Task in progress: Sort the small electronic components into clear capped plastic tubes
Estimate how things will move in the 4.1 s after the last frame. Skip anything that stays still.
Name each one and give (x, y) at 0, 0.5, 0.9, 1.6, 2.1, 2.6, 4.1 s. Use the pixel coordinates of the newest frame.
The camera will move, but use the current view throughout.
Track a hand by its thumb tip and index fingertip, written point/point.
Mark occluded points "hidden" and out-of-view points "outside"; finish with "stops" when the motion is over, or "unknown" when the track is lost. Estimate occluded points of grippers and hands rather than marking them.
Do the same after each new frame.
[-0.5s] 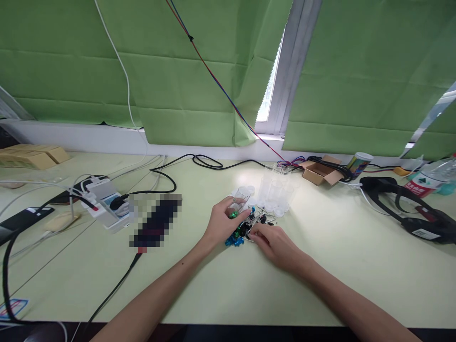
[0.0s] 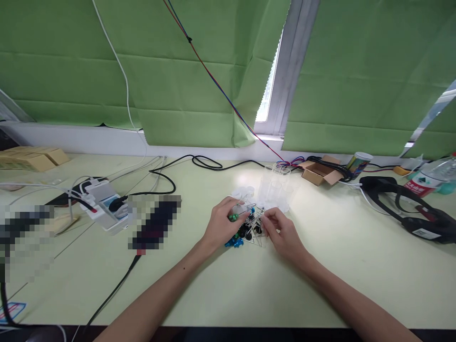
clear plastic tube: (239, 211) (248, 218) (250, 221) (251, 221) (251, 221) (243, 214) (243, 212)
left hand: (248, 212)/(247, 206) (250, 220)/(252, 211) (253, 223)/(255, 214) (251, 222)/(254, 215) (252, 222)/(255, 214) (254, 217)/(251, 211) (255, 216)/(252, 208)
right hand: (263, 218)/(264, 223) (284, 214)/(282, 214) (279, 217)/(275, 218) (272, 219)/(270, 223) (272, 218)/(270, 218) (262, 222)/(259, 210) (262, 220)/(263, 207)

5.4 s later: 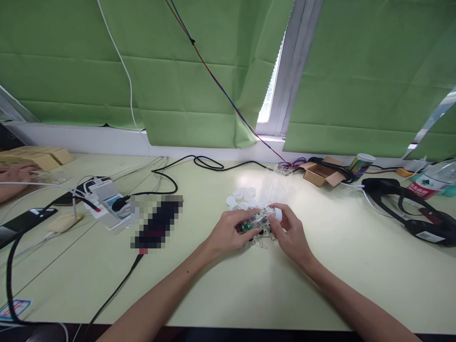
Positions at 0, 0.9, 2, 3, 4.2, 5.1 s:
white tube cap: (277, 215) (279, 224) (279, 224) (288, 220) stops
left hand: (260, 229)/(262, 212) (261, 238)/(265, 221) stops
right hand: (270, 216)/(269, 209) (267, 217)/(270, 228) (270, 216)/(273, 229) (279, 210)/(277, 222) (275, 212)/(277, 221) (280, 211)/(282, 225)

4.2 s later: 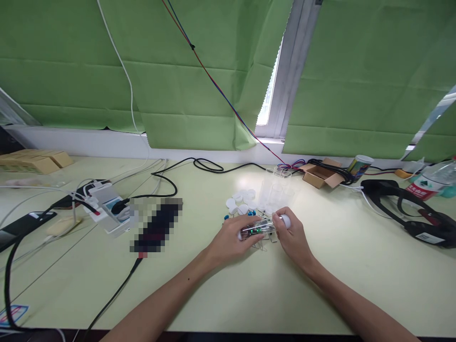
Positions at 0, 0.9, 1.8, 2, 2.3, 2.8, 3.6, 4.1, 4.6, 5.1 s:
left hand: (263, 236)/(263, 221) (263, 238)/(265, 223) (264, 236)/(264, 226) (264, 237)/(264, 226) (265, 238)/(264, 227) (265, 238)/(264, 227) (267, 240)/(266, 233) (265, 236)/(263, 233) (265, 229)/(267, 234) (266, 230)/(268, 237)
right hand: (274, 214)/(276, 224) (279, 213)/(281, 227) (273, 215)/(275, 222) (274, 216)/(277, 227) (275, 215)/(280, 228) (277, 215)/(282, 229) (276, 217)/(282, 231) (271, 218)/(281, 231) (270, 221)/(274, 222) (272, 219)/(279, 228)

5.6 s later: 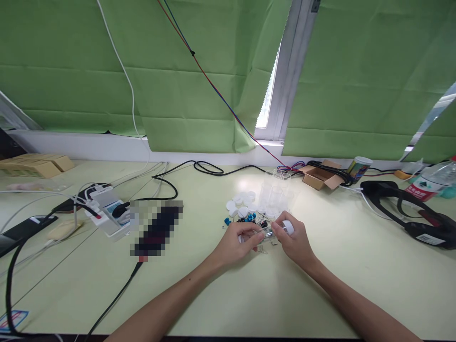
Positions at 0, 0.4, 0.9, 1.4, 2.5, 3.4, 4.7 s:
clear plastic tube: (256, 234) (257, 238) (259, 238) (260, 238) (252, 176) (257, 182) (258, 185)
white tube cap: (288, 227) (289, 227) (291, 228) (291, 229) (257, 163) (257, 168) (258, 172)
left hand: (266, 234)/(267, 240) (268, 247)/(266, 231) (269, 246)/(269, 231) (267, 247)/(269, 229) (236, 207)/(241, 206) (240, 210)/(245, 219) (242, 211)/(246, 220)
right hand: (271, 222)/(279, 230) (273, 223)/(278, 229) (274, 223)/(274, 224) (274, 223)/(271, 220) (251, 168)/(252, 159) (256, 176)/(253, 169) (255, 178)/(255, 173)

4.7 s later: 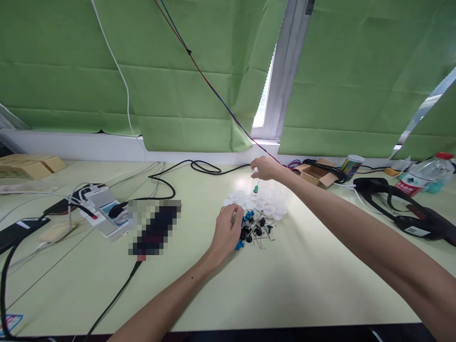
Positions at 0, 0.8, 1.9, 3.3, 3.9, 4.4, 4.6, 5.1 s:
left hand: (241, 208)/(245, 217) (241, 208)/(245, 217) (242, 207)/(245, 216) (236, 207)/(236, 208) stops
right hand: (253, 176)/(253, 171) (250, 173)/(252, 168) (262, 185)/(258, 182) (252, 212)/(249, 215) (251, 217)/(247, 218) (250, 217)/(248, 217) (252, 216)/(250, 216) (263, 219)/(252, 218)

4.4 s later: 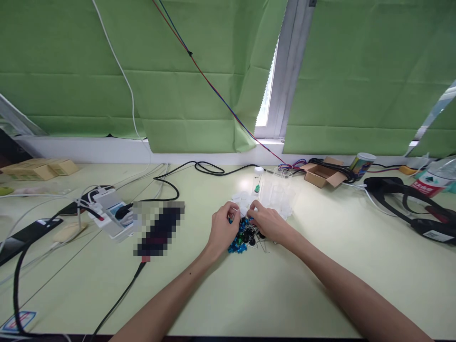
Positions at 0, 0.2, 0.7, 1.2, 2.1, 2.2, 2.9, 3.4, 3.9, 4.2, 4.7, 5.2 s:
bunch of small blue components: (230, 219) (230, 220) (230, 220) (230, 219) (233, 222) (234, 223) (242, 223) (243, 225) (245, 217) stops
left hand: (239, 210)/(240, 211) (239, 211)/(240, 211) (238, 211)/(240, 212) (239, 211)/(240, 212) (244, 215)/(246, 222) (244, 216)/(247, 223) (254, 224)/(253, 218) (253, 223)/(255, 223) (250, 217)/(247, 218) stops
right hand: (252, 219)/(251, 219) (255, 218)/(252, 218) (266, 221)/(255, 220) (265, 222)/(254, 222) (253, 220)/(254, 222) (253, 219)/(253, 221) (254, 218)/(252, 220) (253, 221)/(252, 225) (258, 229)/(263, 232) (257, 230)/(261, 232) (259, 230)/(261, 235) (260, 222)/(261, 228)

